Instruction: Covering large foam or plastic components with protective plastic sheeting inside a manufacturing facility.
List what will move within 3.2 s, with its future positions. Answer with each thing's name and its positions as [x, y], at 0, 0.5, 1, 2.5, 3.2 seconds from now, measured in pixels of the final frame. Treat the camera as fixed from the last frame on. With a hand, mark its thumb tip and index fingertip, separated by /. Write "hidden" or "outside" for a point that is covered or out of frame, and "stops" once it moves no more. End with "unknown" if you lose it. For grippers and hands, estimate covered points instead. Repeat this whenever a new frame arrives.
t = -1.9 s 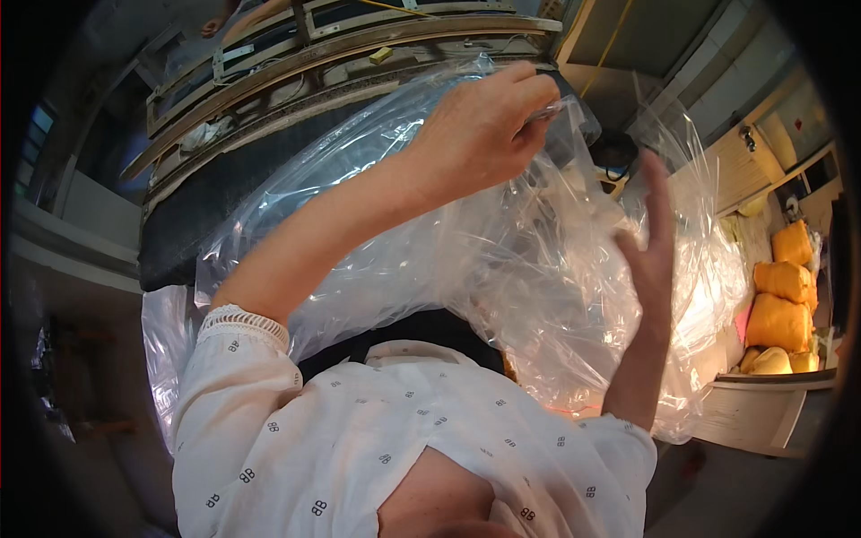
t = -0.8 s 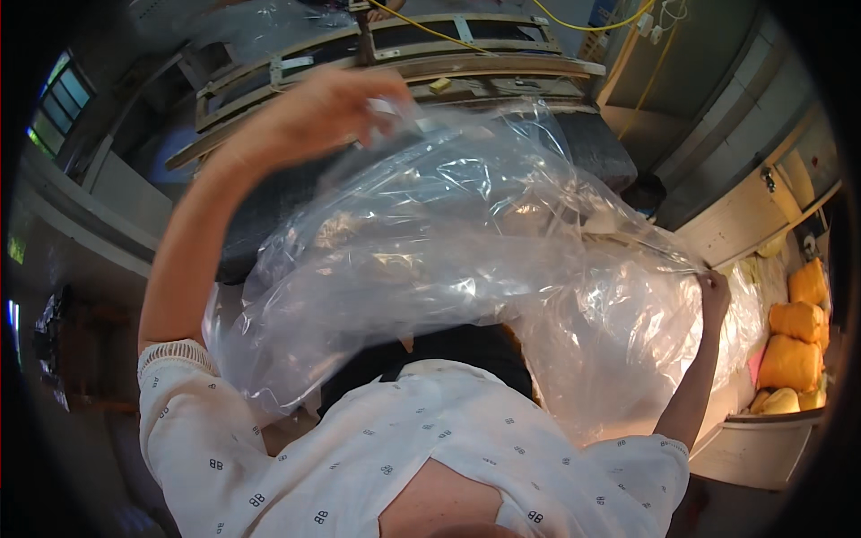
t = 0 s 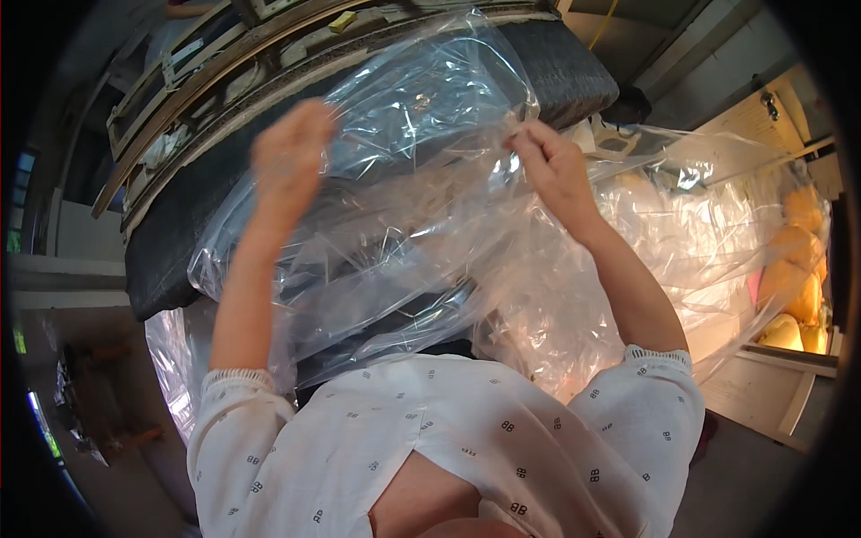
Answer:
large clear plastic sheet: [424, 222] [349, 252] [305, 252] [330, 224] [402, 255]
left hand: [325, 113]/[330, 124] [213, 332]/[211, 332] [223, 157]/[222, 135] [116, 112]/[118, 93] [433, 115]/[438, 105]
right hand: [517, 143]/[508, 141] [436, 160]/[436, 160] [451, 174]/[449, 176] [522, 98]/[529, 110] [484, 145]/[485, 140]

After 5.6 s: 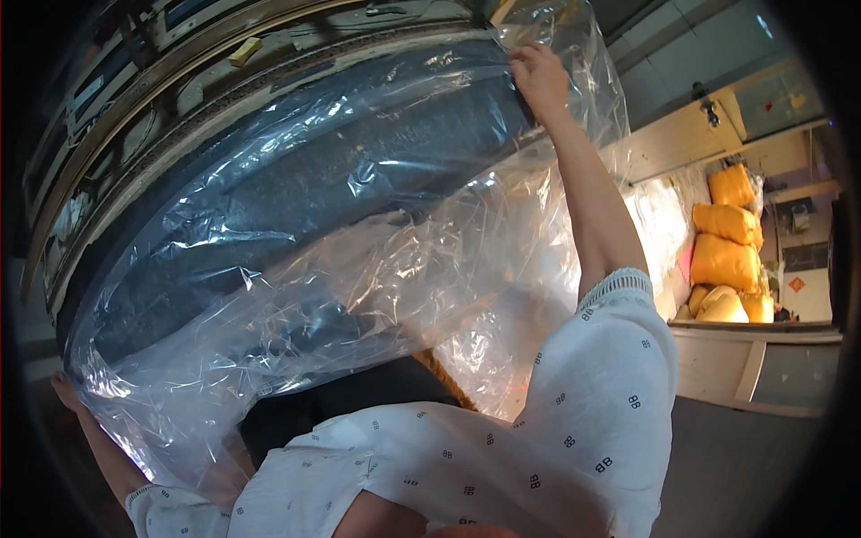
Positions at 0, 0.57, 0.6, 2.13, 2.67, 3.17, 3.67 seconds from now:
large clear plastic sheet: [350, 249] [238, 325] [242, 328] [251, 301] [209, 354] [191, 377] [244, 324]
left hand: [57, 367]/[56, 368] [57, 337]/[56, 338] [57, 338]/[57, 340] [50, 329]/[49, 328] [55, 322]/[54, 321] [56, 324]/[57, 318] [54, 317]/[54, 311]
right hand: [514, 65]/[516, 49] [519, 55]/[530, 50] [510, 50]/[524, 45] [335, 364]/[338, 364] [305, 232]/[288, 228] [307, 412]/[287, 388] [268, 370]/[266, 348]

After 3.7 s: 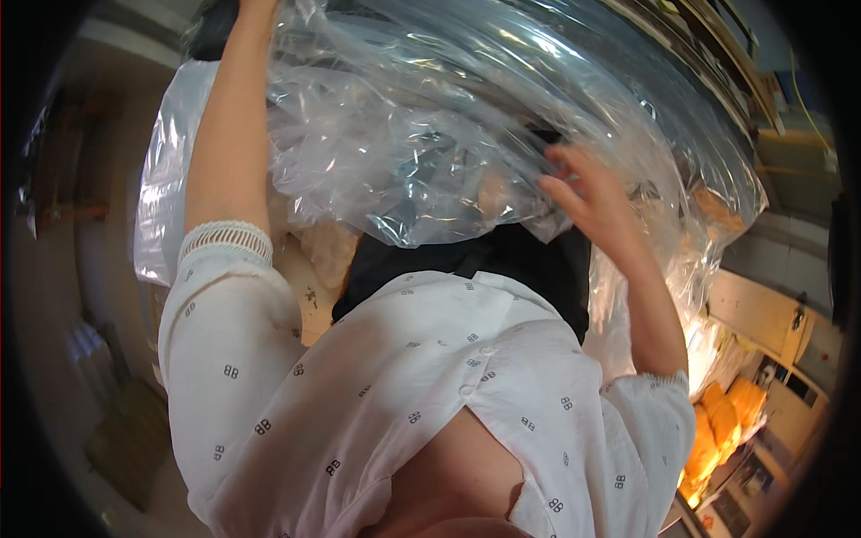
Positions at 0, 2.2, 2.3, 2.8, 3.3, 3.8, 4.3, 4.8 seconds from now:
large clear plastic sheet: [464, 134] [694, 212] [680, 210] [574, 167] [582, 163] [571, 158] [604, 128] [566, 123]
left hand: outside outside outside [189, 13]/[183, 11] [185, 13]/[177, 14] [118, 61]/[128, 53] [129, 26]/[142, 16] outside

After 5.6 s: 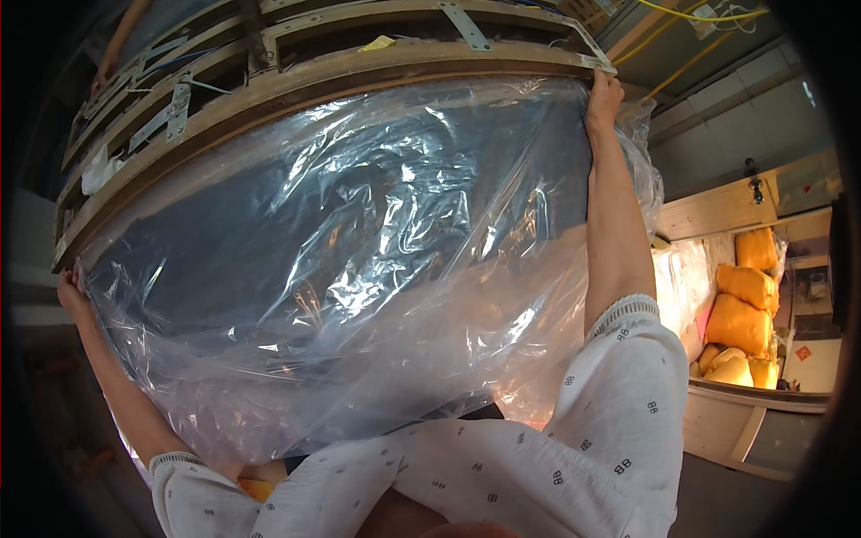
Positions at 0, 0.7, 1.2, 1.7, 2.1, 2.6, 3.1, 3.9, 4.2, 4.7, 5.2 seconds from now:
large clear plastic sheet: [370, 269] [369, 297] [420, 333] [399, 367] [314, 374] [352, 386] [396, 284] [316, 276] [286, 352] [387, 386] [469, 441]
left hand: [66, 267]/[73, 263] [44, 329]/[47, 325] [457, 171]/[429, 161] [155, 369]/[158, 369] [72, 380]/[73, 376] [85, 291]/[85, 287] [80, 334]/[82, 336] [65, 297]/[67, 304] [88, 297]/[88, 297] [102, 263]/[97, 258] [96, 278]/[96, 272]
right hand: [598, 69]/[600, 81] [636, 133]/[623, 145] [597, 145]/[579, 150] [519, 200]/[534, 165] [578, 265]/[626, 235] [748, 272]/[749, 261] [605, 167]/[619, 137] [436, 383]/[422, 359] [537, 361]/[536, 346] [698, 520]/[758, 453] unknown

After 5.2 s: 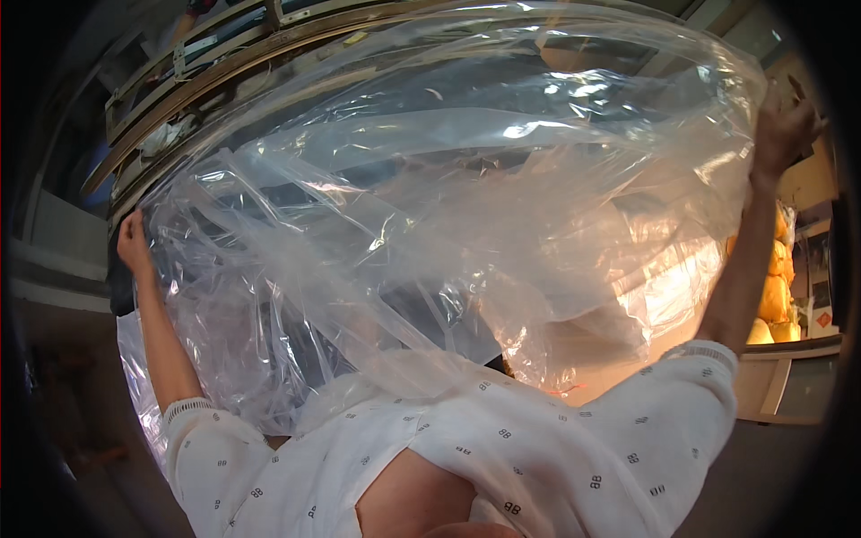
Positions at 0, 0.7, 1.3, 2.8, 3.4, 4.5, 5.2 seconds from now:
large clear plastic sheet: [410, 229] [371, 221] [357, 230] [345, 205] [355, 203] [409, 222] [325, 239]
left hand: [137, 212]/[137, 213] [110, 278]/[108, 281] [93, 301]/[93, 298] [112, 205]/[113, 205] [99, 225]/[105, 223] [432, 90]/[423, 106] [119, 254]/[120, 258]
right hand: [770, 81]/[789, 80] [541, 72]/[555, 50] [508, 80]/[511, 77] [521, 44]/[525, 45] [546, 37]/[549, 44] [508, 90]/[513, 83] [527, 55]/[532, 36]

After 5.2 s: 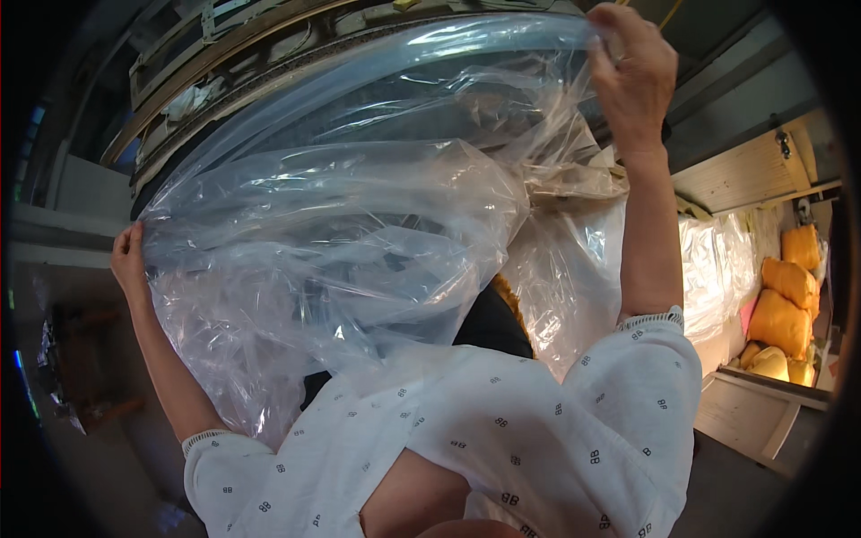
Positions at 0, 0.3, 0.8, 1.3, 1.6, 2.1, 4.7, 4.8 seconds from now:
large clear plastic sheet: [357, 222] [376, 203] [384, 213] [342, 248] [350, 240] [439, 239] [360, 227] [355, 231]
left hand: [136, 226]/[138, 228] [176, 192]/[175, 197] [178, 190]/[177, 190] [161, 176]/[155, 179] [165, 167]/[160, 170] [184, 169]/[182, 167] [124, 330]/[123, 324] [121, 343]/[120, 339]
right hand: [600, 37]/[607, 16] [640, 35]/[638, 41] [603, 91]/[609, 79] [566, 198]/[560, 195] [501, 221]/[506, 210] [744, 275]/[735, 289] [471, 47]/[476, 40] [459, 57]/[463, 49]

